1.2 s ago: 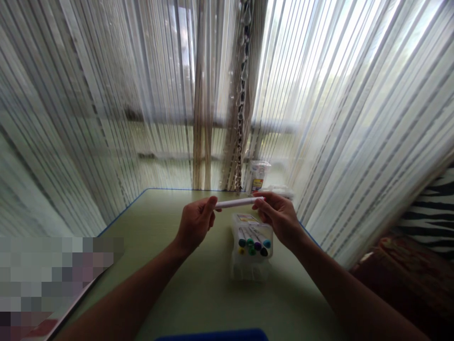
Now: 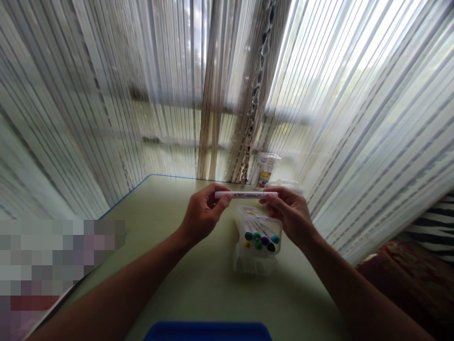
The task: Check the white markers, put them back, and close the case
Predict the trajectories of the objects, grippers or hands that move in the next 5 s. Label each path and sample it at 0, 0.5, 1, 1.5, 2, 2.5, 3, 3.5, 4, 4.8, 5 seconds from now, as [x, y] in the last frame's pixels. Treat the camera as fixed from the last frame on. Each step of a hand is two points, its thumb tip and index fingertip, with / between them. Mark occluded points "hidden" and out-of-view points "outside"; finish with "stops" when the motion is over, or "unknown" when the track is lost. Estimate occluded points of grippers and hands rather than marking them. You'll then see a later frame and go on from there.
left hand: [233, 197]/[231, 196] [236, 201]/[234, 197] [231, 195]/[234, 196] [231, 194]/[234, 196] [231, 194]/[233, 196] [231, 195]/[234, 195] [236, 201]/[234, 197] [236, 201]/[235, 197] [236, 203]/[236, 200] stops

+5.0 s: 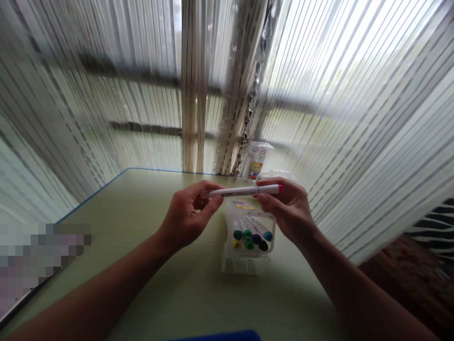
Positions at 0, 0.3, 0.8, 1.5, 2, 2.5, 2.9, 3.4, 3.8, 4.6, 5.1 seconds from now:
left hand: [224, 200]/[225, 195] [226, 200]/[226, 197] [225, 200]/[225, 197] [225, 201]/[224, 198] [225, 200]/[224, 198] [215, 191]/[222, 190] [213, 188]/[220, 189] [213, 189]/[220, 189] [215, 189]/[220, 189] [221, 192]/[220, 189] [222, 188]/[220, 188]
right hand: [256, 198]/[259, 186] [257, 197]/[257, 187] [257, 196]/[257, 185] [256, 193]/[256, 185] [256, 193]/[256, 187] [256, 189]/[253, 188] [258, 186]/[254, 190] [257, 190]/[254, 188] stops

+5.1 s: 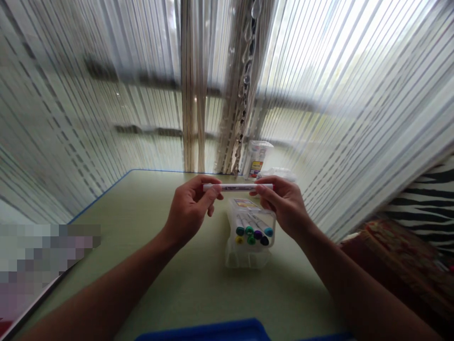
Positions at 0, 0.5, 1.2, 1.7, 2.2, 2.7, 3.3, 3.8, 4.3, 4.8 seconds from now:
white marker with red end: [238, 188] [235, 182] [242, 188] [245, 191] [244, 191] [242, 188] [242, 188] [244, 190] stops
left hand: [224, 188]/[221, 187] [214, 181]/[220, 180] [216, 184]/[223, 184] [231, 193]/[227, 191] [230, 193]/[230, 190] [220, 183]/[227, 186] [215, 182]/[225, 185] [227, 190]/[227, 188] [232, 197]/[228, 194] [229, 192]/[228, 188]
right hand: [256, 187]/[255, 186] [259, 176]/[250, 177] [270, 183]/[259, 183] [263, 192]/[262, 188] [266, 189]/[262, 188] [271, 184]/[260, 185] [274, 182]/[260, 184] [267, 188]/[262, 186] [262, 195]/[265, 193] [263, 191]/[264, 191]

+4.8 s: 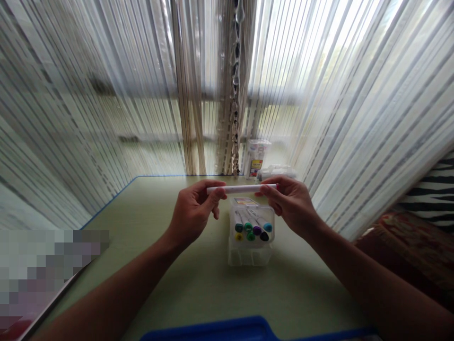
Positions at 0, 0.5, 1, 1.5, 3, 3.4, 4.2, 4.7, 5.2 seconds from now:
left hand: [226, 190]/[226, 186] [218, 184]/[223, 183] [214, 181]/[222, 182] [215, 182]/[224, 184] [229, 195]/[226, 191] [225, 189]/[224, 186] [215, 183]/[223, 183] [213, 183]/[222, 182] [219, 183]/[224, 183]
right hand: [260, 187]/[261, 188] [268, 180]/[261, 183] [270, 177]/[258, 178] [271, 178]/[259, 177] [260, 188]/[260, 185] [262, 185]/[259, 183] [270, 178]/[259, 177] [271, 178]/[259, 178] [267, 180]/[260, 179]

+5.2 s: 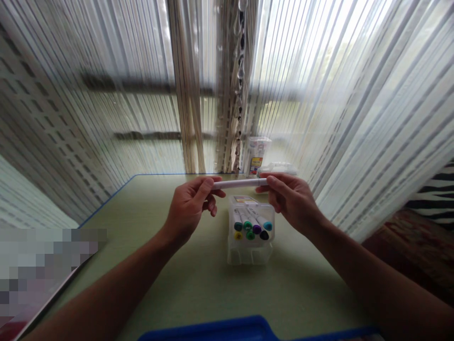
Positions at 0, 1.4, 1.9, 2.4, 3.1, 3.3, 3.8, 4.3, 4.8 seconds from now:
left hand: [217, 180]/[223, 181] [223, 186]/[224, 182] [216, 182]/[223, 180] [212, 180]/[223, 180] [228, 193]/[224, 189] [225, 188]/[223, 186] [214, 181]/[221, 180] stops
right hand: [267, 177]/[260, 177] [263, 181]/[259, 184] [268, 176]/[257, 177] [270, 175]/[257, 177] [259, 187]/[259, 185] [260, 186]/[259, 186] [267, 177]/[256, 178] stops

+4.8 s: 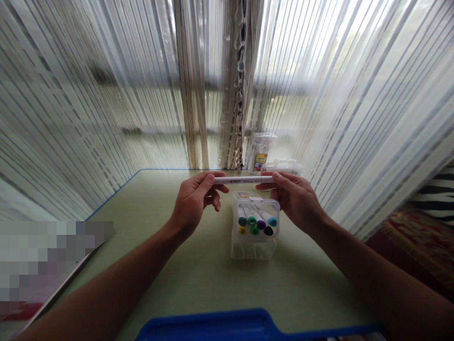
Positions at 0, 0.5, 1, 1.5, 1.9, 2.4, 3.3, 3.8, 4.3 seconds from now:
left hand: [218, 176]/[225, 177] [229, 184]/[227, 181] [231, 187]/[228, 186] [218, 175]/[224, 178] [222, 179]/[225, 180] [231, 189]/[230, 182] [225, 182]/[229, 182] [229, 187]/[229, 184] [232, 189]/[229, 186]
right hand: [271, 174]/[261, 175] [266, 179]/[263, 178] [264, 181]/[265, 184] [272, 174]/[262, 176] [265, 180]/[262, 178] [264, 184]/[262, 181] [259, 190]/[258, 183] [257, 191]/[257, 182] [258, 192]/[259, 186]

